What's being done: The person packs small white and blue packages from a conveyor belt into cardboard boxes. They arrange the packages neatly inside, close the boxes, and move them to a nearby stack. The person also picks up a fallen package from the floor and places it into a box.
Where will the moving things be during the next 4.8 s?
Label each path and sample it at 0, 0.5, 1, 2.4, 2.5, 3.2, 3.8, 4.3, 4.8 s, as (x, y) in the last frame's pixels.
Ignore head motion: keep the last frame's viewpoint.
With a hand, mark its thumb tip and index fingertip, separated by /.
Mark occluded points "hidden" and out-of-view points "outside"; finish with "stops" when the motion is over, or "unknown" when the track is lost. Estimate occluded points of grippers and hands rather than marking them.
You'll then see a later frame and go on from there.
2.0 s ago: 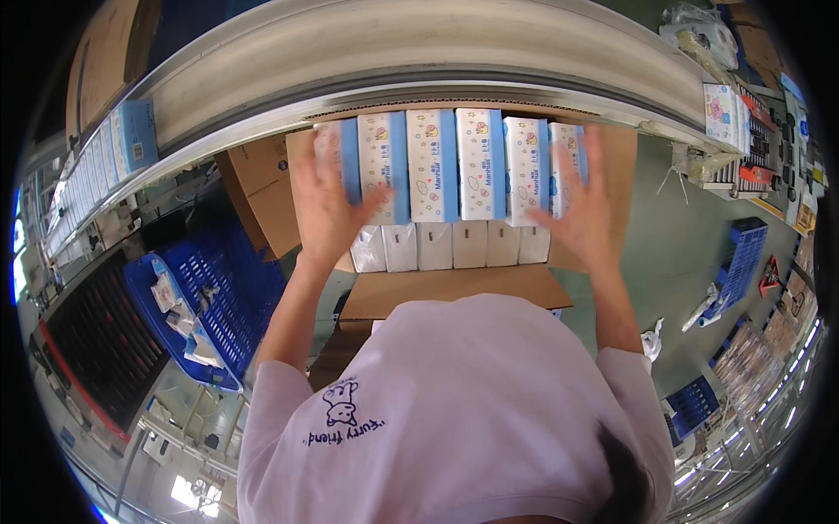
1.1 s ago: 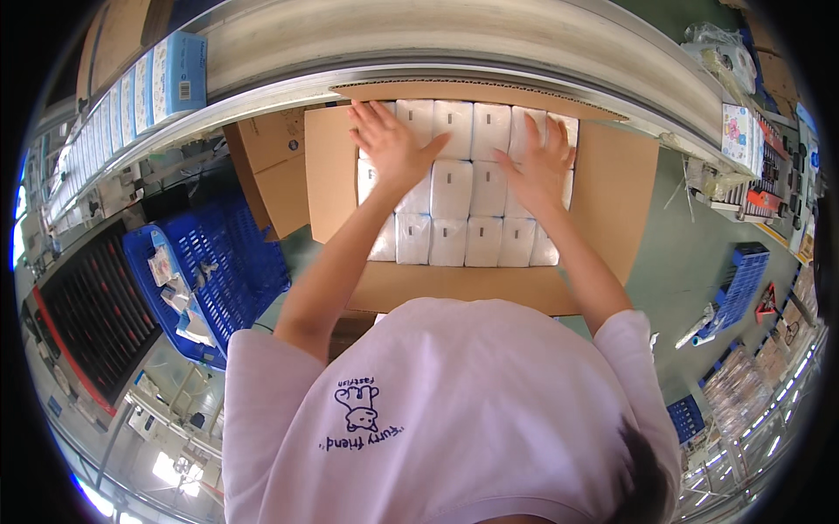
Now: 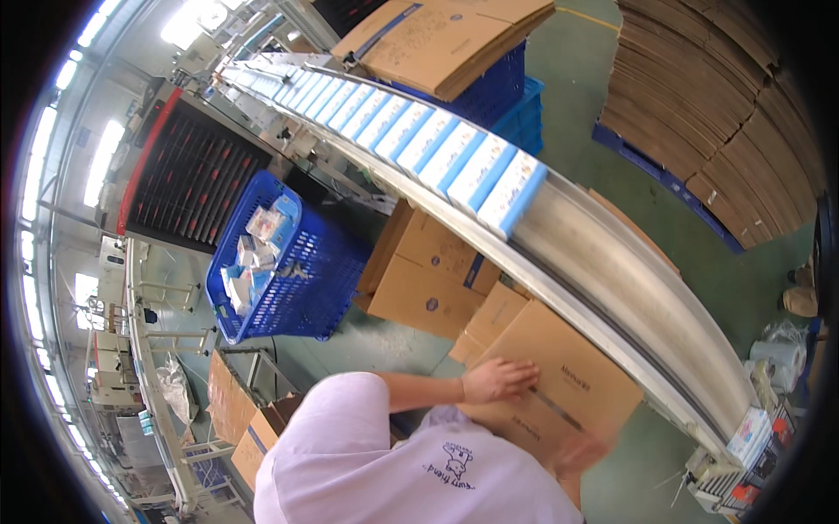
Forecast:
cardboard box: (551, 386) (580, 434) outside hidden hidden hidden hidden hidden hidden
left hand: (518, 400)/(541, 377) (549, 355)/(545, 358) (652, 474)/(635, 467) unknown
right hand: (585, 428)/(607, 418) (641, 456)/(641, 447) outside unknown

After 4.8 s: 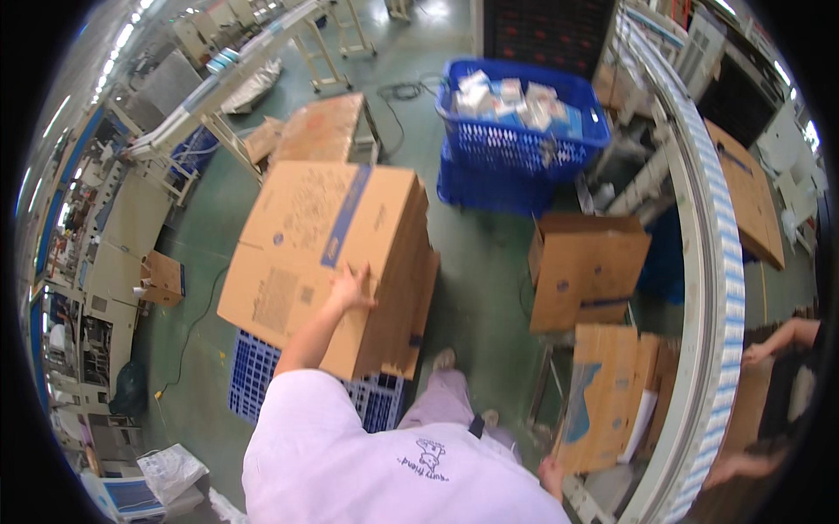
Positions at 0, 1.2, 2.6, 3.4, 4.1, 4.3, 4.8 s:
cardboard box: (321, 255) (682, 449) (660, 316) (679, 337) (635, 364) (647, 356) (679, 394)
row of white and blue packs: hidden hidden (669, 520) (669, 520) (669, 520) (669, 520) (649, 515)
left hand: (375, 306)/(363, 262) (654, 391)/(670, 393) (666, 267)/(658, 256) (649, 287)/(650, 292) (603, 293)/(610, 299) (609, 276)/(613, 279) (703, 439)/(699, 438)
right hand: (544, 457)/(543, 461) (659, 497)/outside (618, 426)/(612, 422) (633, 450)/(655, 461) (599, 452)/(596, 451) (597, 449)/(599, 456) outside

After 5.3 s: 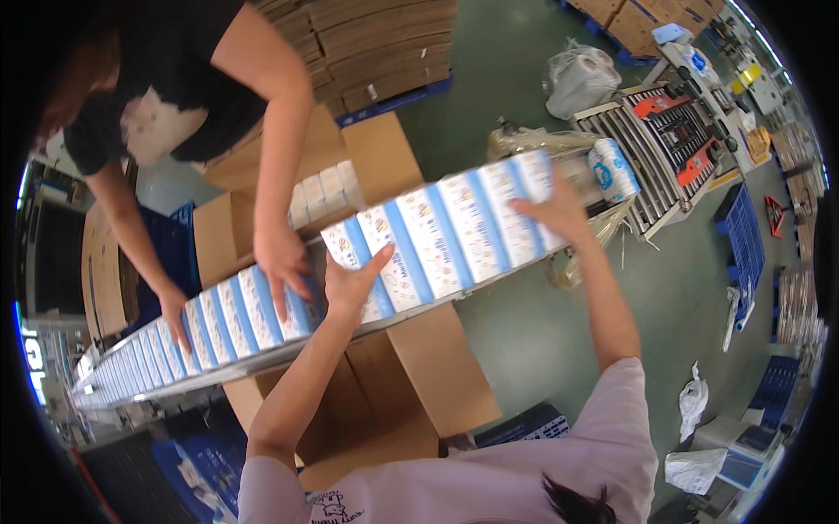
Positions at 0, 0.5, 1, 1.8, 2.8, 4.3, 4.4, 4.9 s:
cardboard box: (361, 393) (361, 393) (361, 393) (349, 407) (358, 391) (359, 381) stops
row of white and blue packs: (443, 236) (356, 419) (405, 410) (387, 405) stops
left hand: (389, 254)/(359, 238) (308, 431)/(269, 399) (385, 401)/(373, 408) (337, 430)/(315, 408) (339, 436)/(339, 427) (340, 429)/(338, 427) stops
right hand: (515, 208)/(537, 171) (440, 422)/(510, 353) (424, 392)/(441, 379) (454, 355)/(459, 321) (448, 344)/(449, 314) stops

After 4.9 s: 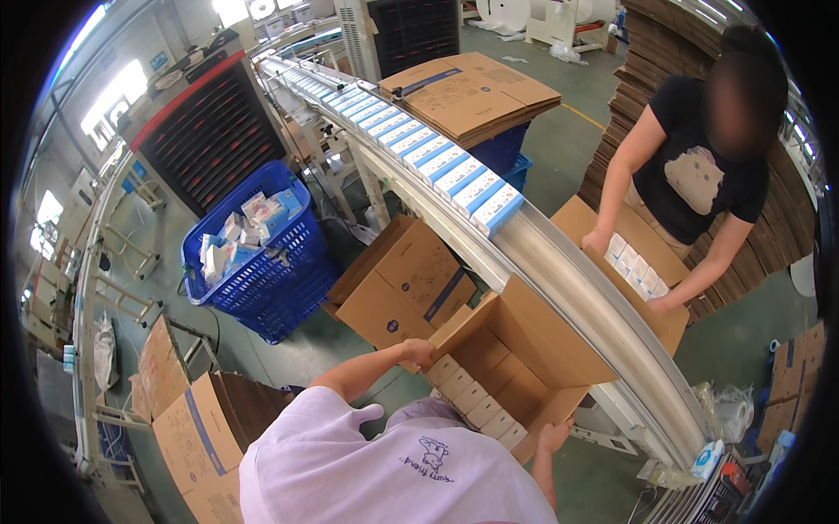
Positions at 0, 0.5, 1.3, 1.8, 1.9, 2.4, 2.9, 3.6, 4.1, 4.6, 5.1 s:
row of white and blue packs: hidden hidden hidden hidden hidden hidden (464, 182) (563, 274) (526, 364) (484, 389) (498, 362)
left hand: (426, 368)/(422, 364) (427, 364)/(423, 361) (424, 368)/(417, 364) (425, 368)/(423, 361) (424, 368)/(423, 361) (427, 369)/(419, 361) (435, 223)/(437, 209) (535, 252)/(512, 226) (495, 354)/(481, 294) (456, 399)/(483, 371) (484, 314)/(495, 307)
right hand: (553, 423)/(574, 411) (555, 425)/(576, 409) (549, 425)/(572, 414) (547, 426)/(571, 414) (547, 427)/(572, 415) (555, 421)/(583, 414) (594, 309)/(596, 305) (598, 309)/(617, 316) (551, 416)/(601, 411) (485, 426)/(512, 396) (516, 390)/(527, 368)

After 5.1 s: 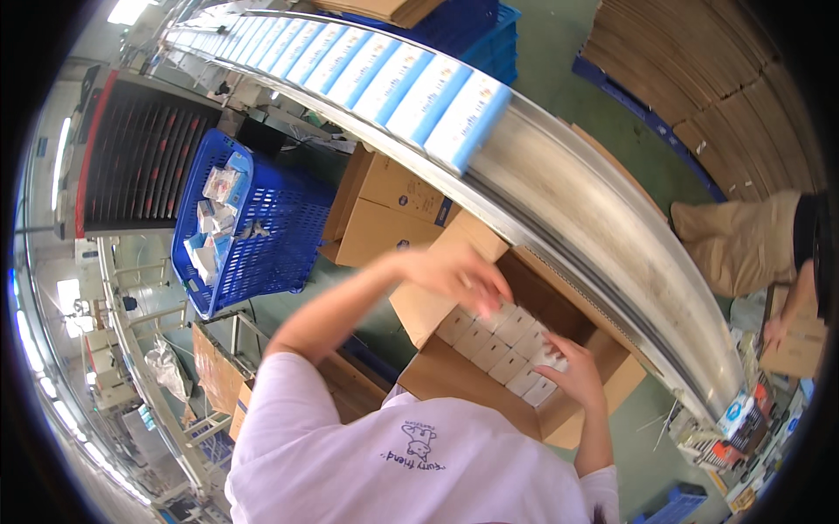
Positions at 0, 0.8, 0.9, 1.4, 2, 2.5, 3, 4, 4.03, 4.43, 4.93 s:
row of white and blue packs: (387, 83) (592, 210) (603, 212) (547, 346) (540, 318) (547, 308) stops
row of white and blue packs: hidden hidden hidden hidden hidden (387, 87) (419, 99) (492, 386) (491, 385) (491, 382) (499, 383)
row of white and blue packs: hidden hidden hidden hidden hidden hidden hidden hidden hidden (351, 74) (369, 78)
left hand: (484, 300)/(501, 275) (539, 185)/(510, 142) (556, 192)/(530, 146) (513, 321)/(493, 265) (522, 312)/(532, 274) (525, 315)/(517, 282) (366, 64)/(330, 54) (481, 347)/(457, 322) (479, 346)/(452, 334) (486, 374)/(475, 346) (314, 57)/(285, 54)
right hand: (542, 368)/(556, 333) (643, 259)/(670, 258) (653, 267)/(678, 265) (572, 383)/(615, 379) (553, 331)/(582, 308) (560, 332)/(575, 333) (642, 264)/(645, 259) (549, 404)/(570, 408) (543, 395)/(555, 408) (522, 401)/(546, 377) (661, 261)/(654, 257)

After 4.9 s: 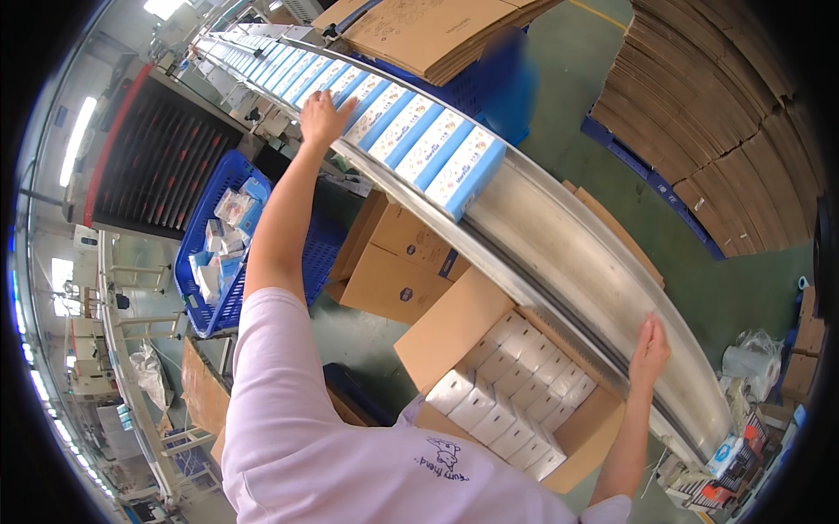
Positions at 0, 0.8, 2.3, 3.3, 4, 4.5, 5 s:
cardboard box: (511, 386) (511, 386) (511, 386) (511, 386) (511, 386) (511, 386) (512, 407)
row of white and blue packs: (400, 128) (616, 300) (517, 402) stops
row of white and blue packs: hidden hidden (392, 131) (562, 397) (546, 382) (547, 366) (547, 366)
left hand: (352, 100)/(325, 91) (571, 274)/(555, 221) (337, 103)/(319, 94) (507, 401)/(494, 324) (532, 375)/(539, 332) (486, 327)/(479, 319) (496, 382)/(519, 349)
right hand: (653, 320)/(647, 317) (659, 373)/(700, 364) (618, 313)/(617, 312) (599, 467)/(652, 471) (572, 415)/(596, 379) (596, 419)/(604, 425) (514, 452)/(558, 427)

